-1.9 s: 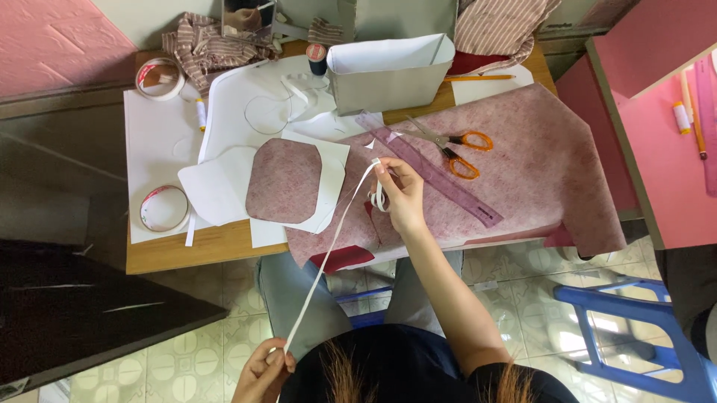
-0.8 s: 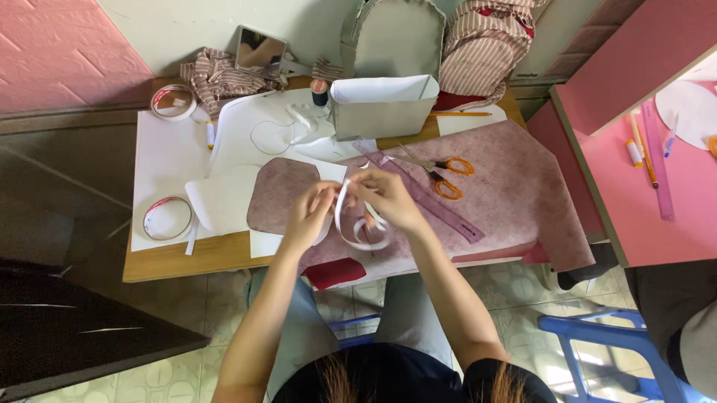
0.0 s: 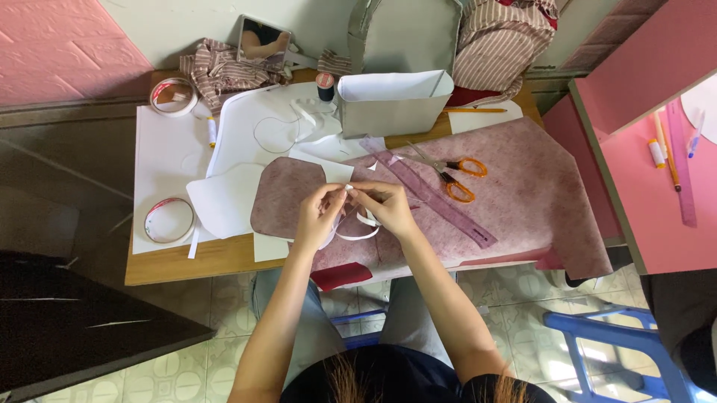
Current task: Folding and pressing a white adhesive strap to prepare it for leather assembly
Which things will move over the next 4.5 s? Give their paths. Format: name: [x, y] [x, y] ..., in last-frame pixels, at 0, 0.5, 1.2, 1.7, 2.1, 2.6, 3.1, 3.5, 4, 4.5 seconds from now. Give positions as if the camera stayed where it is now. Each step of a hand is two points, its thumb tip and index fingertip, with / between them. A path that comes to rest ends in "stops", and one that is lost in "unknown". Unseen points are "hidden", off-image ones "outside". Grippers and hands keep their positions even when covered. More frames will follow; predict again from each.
white adhesive strap: [355, 215] [351, 212] [352, 210] [351, 216] [350, 190] [343, 184] [347, 188] [351, 194] [357, 191] [343, 186]
left hand: [343, 193]/[345, 187] [343, 192]/[346, 187] [345, 190]/[354, 189] [350, 197]/[349, 189] [325, 185]/[327, 180] [318, 182]/[321, 180] [329, 185]/[330, 182] [337, 189]/[338, 184] [351, 193]/[349, 188] [328, 187]/[328, 180]
right hand: [351, 193]/[347, 184] [349, 192]/[349, 187] [353, 192]/[354, 187] [349, 201]/[349, 192] [390, 166]/[370, 157] [349, 198]/[353, 185] [371, 181]/[366, 174] [350, 191]/[351, 189] [358, 194]/[353, 187] [386, 168]/[386, 153]

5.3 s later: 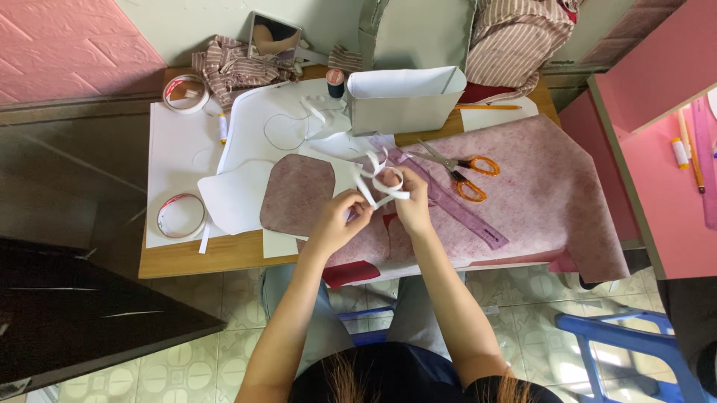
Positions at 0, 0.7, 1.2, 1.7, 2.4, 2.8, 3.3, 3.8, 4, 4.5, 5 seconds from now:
white adhesive strap: [379, 184] [384, 166] [350, 156] [346, 183] [370, 180] [356, 186] [357, 188] [354, 184] [357, 189] [355, 186] [354, 184]
left hand: [373, 208]/[370, 206] [351, 192]/[349, 189] [336, 185]/[334, 179] [347, 189]/[347, 181] [361, 194]/[357, 190] [353, 190]/[350, 187] [353, 187]/[348, 187] [356, 190]/[351, 188] stops
right hand: [387, 171]/[383, 175] [451, 154]/[426, 148] [461, 159]/[429, 144] [366, 189]/[369, 174] [380, 166]/[373, 185] [365, 191]/[366, 177] [361, 193]/[361, 180] [364, 191]/[363, 183] [367, 187]/[365, 184] [363, 191]/[362, 184] [359, 192]/[360, 182]

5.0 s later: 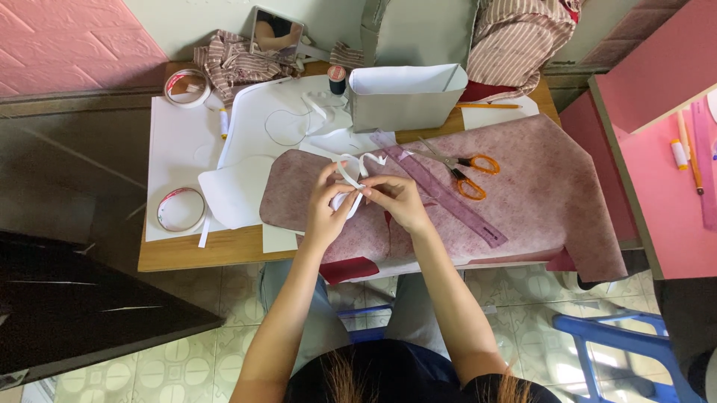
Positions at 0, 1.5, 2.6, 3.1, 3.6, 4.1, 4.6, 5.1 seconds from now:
white adhesive strap: [355, 182] [351, 184] [349, 195] [340, 193] [340, 201] [340, 199] [344, 192] [350, 203]
left hand: [359, 191]/[356, 189] [358, 193]/[357, 188] [354, 193]/[359, 183] [358, 193]/[358, 185] [360, 190]/[361, 186] [356, 186]/[355, 186] [354, 186]/[347, 170] [365, 194]/[360, 183]

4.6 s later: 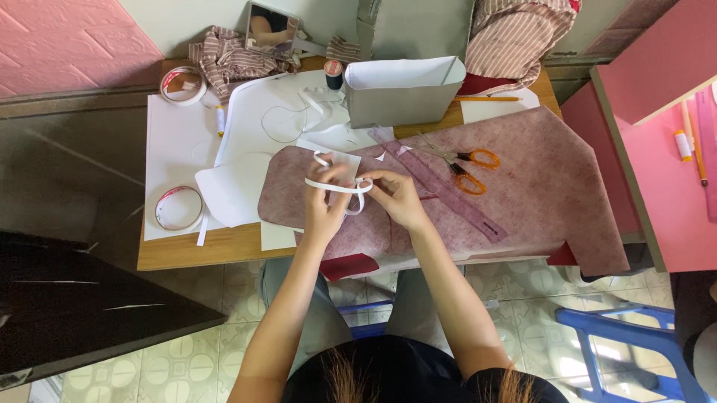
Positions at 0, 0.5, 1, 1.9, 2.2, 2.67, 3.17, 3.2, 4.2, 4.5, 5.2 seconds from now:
white adhesive strap: [342, 188] [348, 199] [343, 189] [338, 190] [334, 189] [354, 201] [353, 189] [353, 189] [345, 177] [334, 170] [329, 176]
left hand: [352, 182]/[345, 166] [363, 190]/[358, 179] [356, 185]/[355, 179] [332, 176]/[330, 169] [331, 178]/[331, 171] [352, 188]/[354, 182] [356, 189]/[355, 187] [356, 189]/[355, 187] [361, 193]/[358, 192] [352, 190]/[351, 191] [352, 192]/[350, 194]
right hand: [362, 186]/[357, 174] [359, 186]/[357, 177] [361, 188]/[356, 180] [359, 194]/[376, 145] [349, 205]/[348, 178] [356, 194]/[355, 186] [363, 188]/[361, 181] [363, 188]/[360, 181] [341, 152]/[338, 148] [334, 178]/[335, 184] [322, 194]/[318, 173]

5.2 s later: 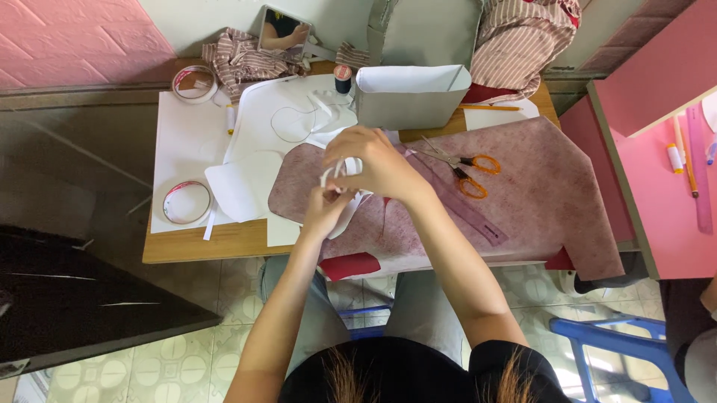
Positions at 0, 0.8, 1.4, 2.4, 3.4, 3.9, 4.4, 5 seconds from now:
white adhesive strap: [336, 174] [334, 181] [347, 181] [331, 176] [354, 191] [356, 182] [353, 183] [349, 183]
left hand: [356, 191]/[354, 193] [350, 184]/[348, 181] [356, 186]/[351, 182] [339, 177]/[338, 178] [350, 190]/[347, 186] [354, 184]/[349, 178] [350, 183]/[344, 178] [345, 181]/[342, 183]
right hand: [330, 189]/[328, 169] [390, 148]/[384, 154] [399, 156]/[408, 138] [470, 144]/[485, 137] [353, 188]/[353, 180] [359, 181]/[354, 177] [356, 184]/[353, 179] [353, 187]/[349, 180]

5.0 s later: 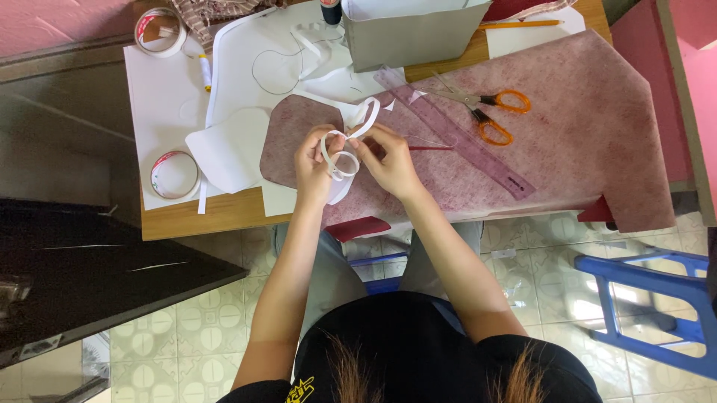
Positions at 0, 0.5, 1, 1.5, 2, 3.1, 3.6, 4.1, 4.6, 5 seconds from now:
left hand: [343, 136]/[339, 138] [351, 140]/[346, 131] [347, 139]/[341, 128] [306, 138]/[322, 125] [285, 136]/[304, 118] [364, 157]/[349, 133] [342, 145]/[336, 128] [354, 139]/[349, 127] [345, 135]/[342, 132] [344, 135]/[343, 132]

